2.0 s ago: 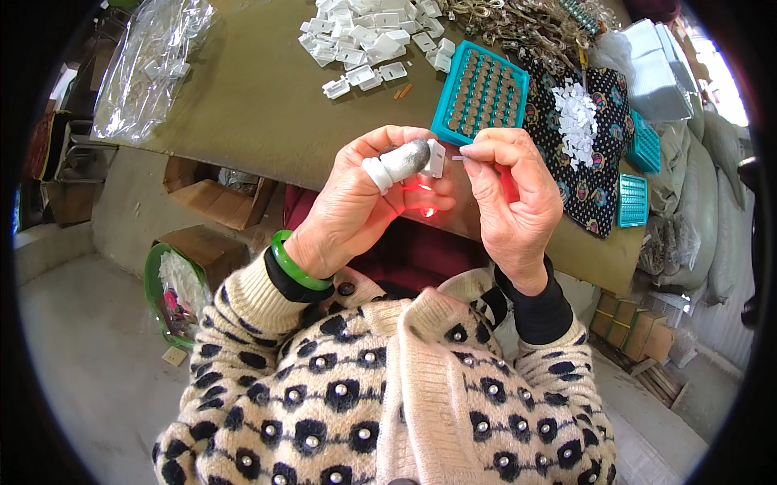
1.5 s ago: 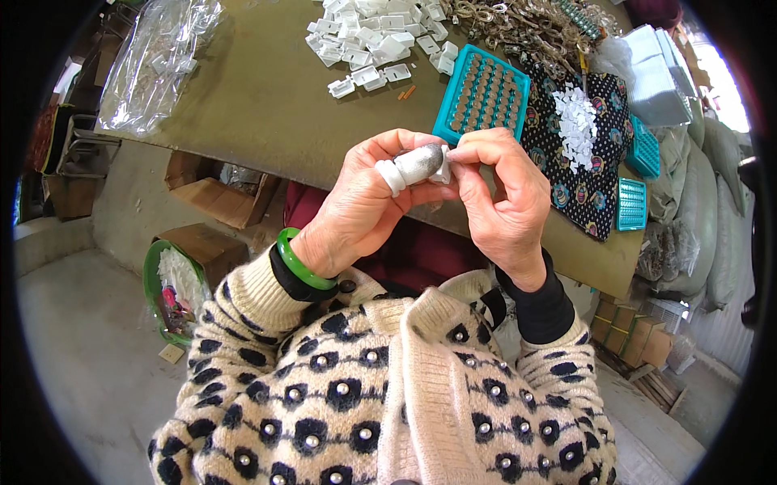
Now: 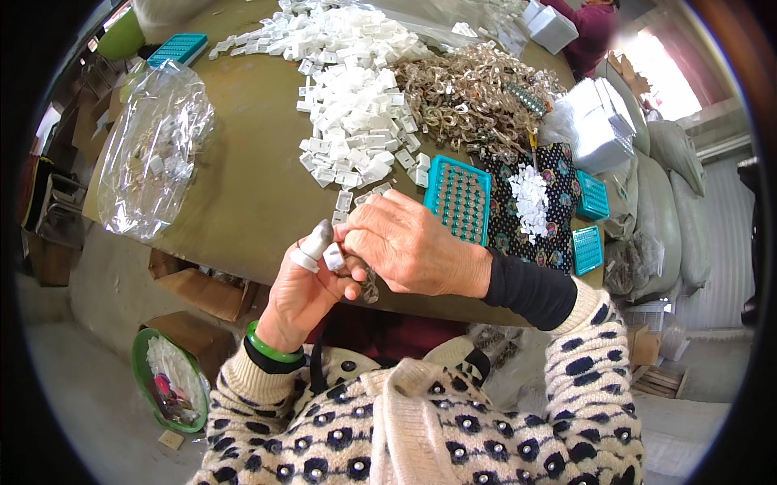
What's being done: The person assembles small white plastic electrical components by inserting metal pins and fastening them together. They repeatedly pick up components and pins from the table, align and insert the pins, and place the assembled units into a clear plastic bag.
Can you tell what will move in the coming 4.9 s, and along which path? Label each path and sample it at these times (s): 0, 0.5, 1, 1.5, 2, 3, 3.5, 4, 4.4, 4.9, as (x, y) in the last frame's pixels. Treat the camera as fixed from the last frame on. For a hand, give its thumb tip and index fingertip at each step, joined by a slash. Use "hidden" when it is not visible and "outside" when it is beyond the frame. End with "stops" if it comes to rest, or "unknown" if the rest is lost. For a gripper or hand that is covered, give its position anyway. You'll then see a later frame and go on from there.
closed white battery case with light wire: (335, 257) (310, 242) (288, 229) hidden hidden hidden (366, 288) (326, 243) (301, 214) (348, 247)
white hinged plastic battery case: (342, 207) (342, 207) (342, 207) (342, 207) (342, 207) (342, 207) (342, 207) (329, 211) (340, 205) (368, 238)
coiled light wire with metal contact: hidden hidden (448, 87) (410, 177) (378, 226) (388, 253) (386, 264) (388, 257) (370, 249) (399, 241)
left hand: (318, 226)/(347, 231) (327, 229)/(320, 206) (307, 224)/(308, 208) (375, 204)/(379, 189) (374, 242)/(376, 216) (381, 254)/(381, 253) (363, 255)/(374, 256) (305, 214)/(327, 193) (331, 221)/(330, 213) (378, 259)/(378, 210)
right hand: (360, 253)/(357, 241) (440, 142)/(439, 141) (448, 86)/(451, 86) (424, 168)/(428, 155) (398, 232)/(399, 219) (404, 251)/(408, 250) (390, 261)/(390, 251) (389, 250)/(384, 247) (378, 247)/(375, 243) (409, 243)/(406, 237)

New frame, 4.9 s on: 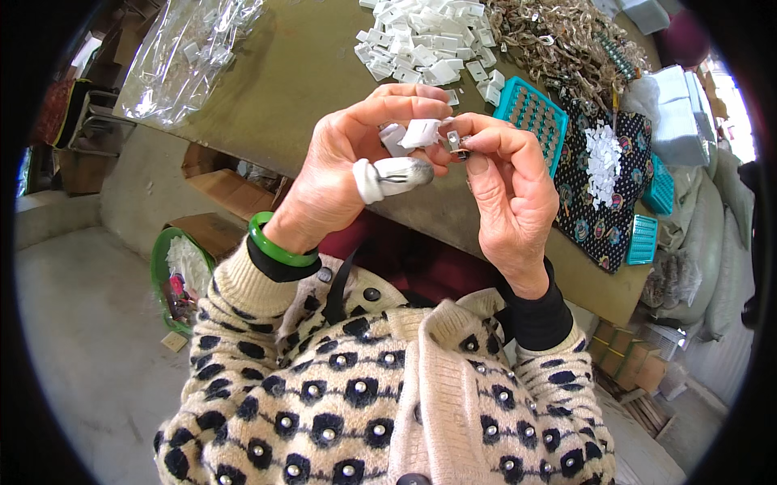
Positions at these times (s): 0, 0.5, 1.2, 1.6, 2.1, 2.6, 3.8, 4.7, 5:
closed white battery case with light wire: (393, 138) (393, 148) (393, 160) (385, 160) (400, 184) hidden (393, 190) hidden hidden
white hinged plastic battery case: (420, 133) (439, 123) (431, 132) (427, 142) (420, 140) (424, 135) (413, 141) (416, 131) (430, 139)
coiled light wire with metal contact: (458, 147) (468, 151) (443, 158) hidden hidden hidden hidden (436, 195) (446, 197)
left hand: (428, 159)/(439, 103) (439, 153)/(452, 121) (428, 167)/(423, 139) (429, 159)/(417, 139) (406, 149)/(417, 139) (422, 152)/(417, 129) (404, 151)/(411, 139) (408, 141)/(414, 117) (423, 154)/(428, 135)
right hand: (469, 152)/(467, 143) (478, 160)/(481, 148) (455, 173)/(458, 161) (449, 173)/(440, 164) (444, 169)/(450, 167) (448, 172)/(457, 170) (433, 172)/(441, 181) (440, 171)/(438, 177) (456, 173)/(455, 160)

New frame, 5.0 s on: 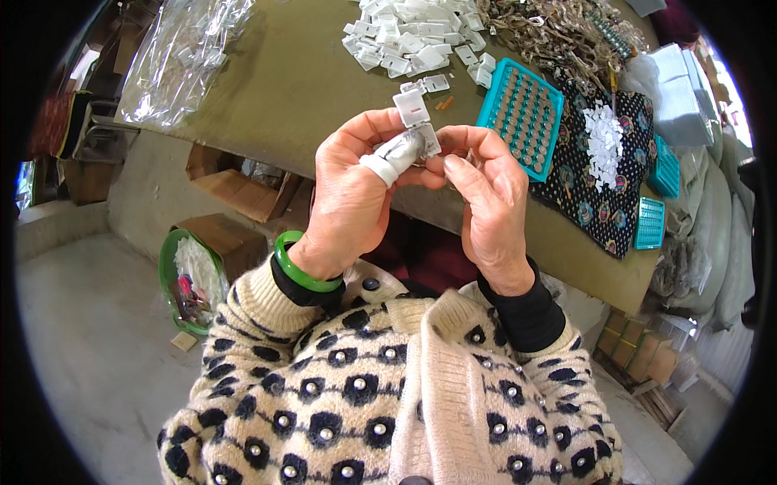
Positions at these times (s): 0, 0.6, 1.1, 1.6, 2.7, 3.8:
closed white battery case with light wire: hidden (397, 169) (416, 162) hidden (431, 162) (453, 178)
white hinged plastic battery case: (418, 122) (437, 157) (452, 152) (464, 134) (484, 141) (494, 134)
coiled light wire with metal contact: (438, 180) (458, 184) (454, 202) (462, 192) (473, 206) (496, 193)
silver button cell batteries: hidden hidden (544, 116) (542, 103) (491, 149) (493, 147)
left hand: (411, 137)/(416, 118) (429, 177)/(433, 154) (445, 165)/(453, 150) (455, 151)/(463, 134) (475, 168)/(476, 138) (468, 140)/(489, 126)
right hand: (447, 156)/(445, 142) (495, 152)/(499, 141) (551, 118)/(555, 118) (551, 106)/(548, 99) (501, 158)/(498, 141) (553, 141)/(556, 136)

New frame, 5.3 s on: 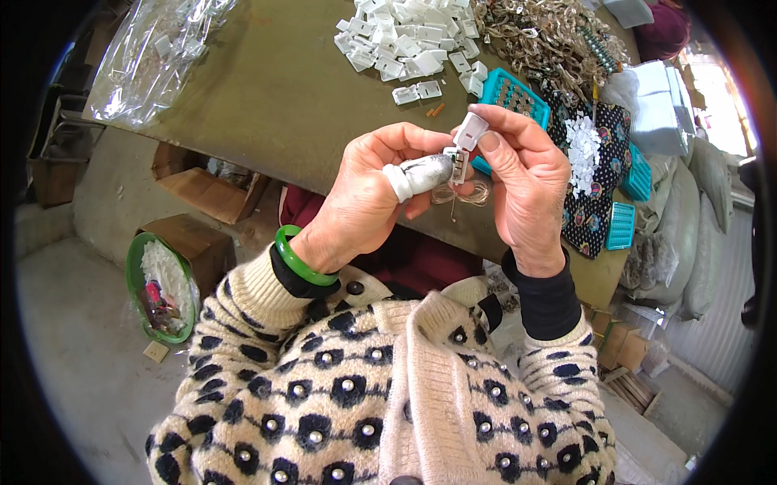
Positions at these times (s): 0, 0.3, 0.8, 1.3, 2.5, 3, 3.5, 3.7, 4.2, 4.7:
white hinged plastic battery case: (464, 145) (465, 151) (481, 164) (470, 179) (451, 207) (391, 175) (274, 116) (274, 108) (286, 135) hidden
coiled light wire with metal contact: (461, 194) (464, 198) (476, 209) hidden (458, 242) (288, 193) (282, 184) (279, 181) (273, 172) hidden
silver button cell batteries: (459, 167) (461, 164) (478, 176) hidden hidden hidden hidden hidden hidden hidden
left hand: (438, 160)/(448, 143) (436, 153)/(450, 141) (457, 169)/(465, 157) (448, 164)/(451, 163) (432, 203)/(443, 177) (380, 176)/(426, 135) (259, 126)/(283, 78) (258, 113)/(287, 65) (237, 171)/(215, 149) (199, 201)/(177, 196)
right hand: (478, 136)/(474, 106) (481, 141)/(483, 126) (486, 149)/(497, 140) (452, 184)/(466, 153) (571, 209)/(575, 206) (560, 241)/(563, 234) (506, 266)/(515, 257) (480, 264)/(482, 255) (336, 234)/(308, 224) (272, 183)/(243, 176)

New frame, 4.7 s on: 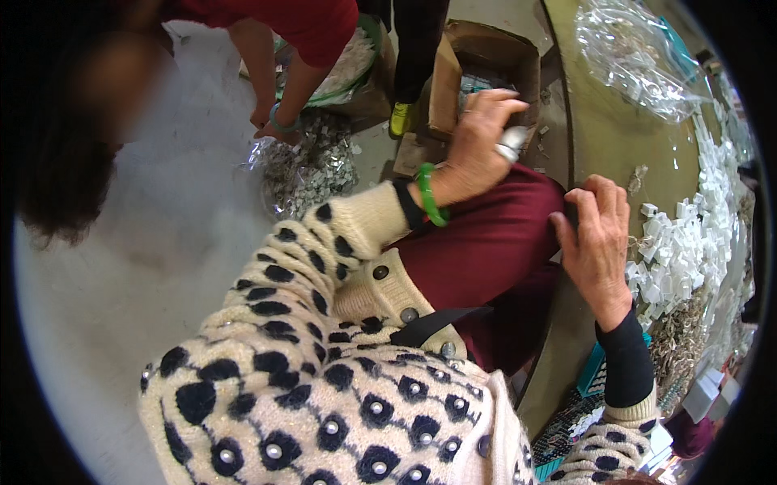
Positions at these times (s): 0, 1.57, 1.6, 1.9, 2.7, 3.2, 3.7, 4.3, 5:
clear plastic bag of small parts: (303, 170) (303, 170) (303, 170) (303, 170) (303, 170) (303, 170) (303, 170) (303, 170) (310, 204)
left hand: (514, 130)/(521, 108) (291, 232)/(286, 218) (291, 233)/(286, 218) (289, 234)/(289, 224) (303, 232)/(305, 219) (304, 232)/(308, 216) (311, 225)/(311, 215) (314, 207)/(308, 175) (309, 207)/(299, 186)
right hand: (564, 217)/(575, 197) (620, 147)/(623, 128) (619, 146)/(623, 128) (621, 144)/(621, 122) (627, 144)/(626, 119) (625, 144)/(626, 121) (632, 146)/(627, 115) (634, 188)/(637, 152) (635, 194)/(636, 162)

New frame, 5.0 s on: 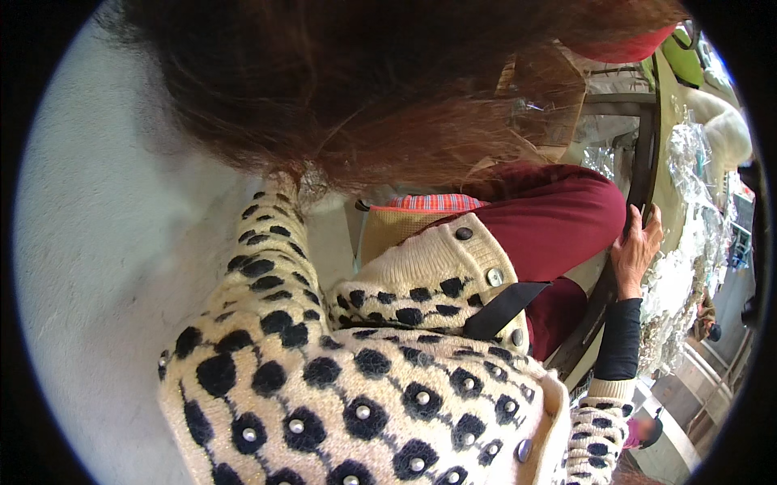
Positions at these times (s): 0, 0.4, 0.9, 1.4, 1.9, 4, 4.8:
clear plastic bag of small parts: (339, 157) (337, 164) (372, 193) (636, 255) (685, 274) hidden hidden
left hand: (288, 156)/(284, 131) (299, 157)/(289, 141) (311, 165)/(320, 154) (336, 187)/(351, 182) (498, 190)/(518, 177) (318, 214)/(324, 202) (274, 236)/(284, 231)
right hand: (628, 230)/(637, 204) (626, 225)/(636, 203) (627, 218)/(636, 200) (430, 217)/(439, 159) (451, 187)/(497, 144) unknown

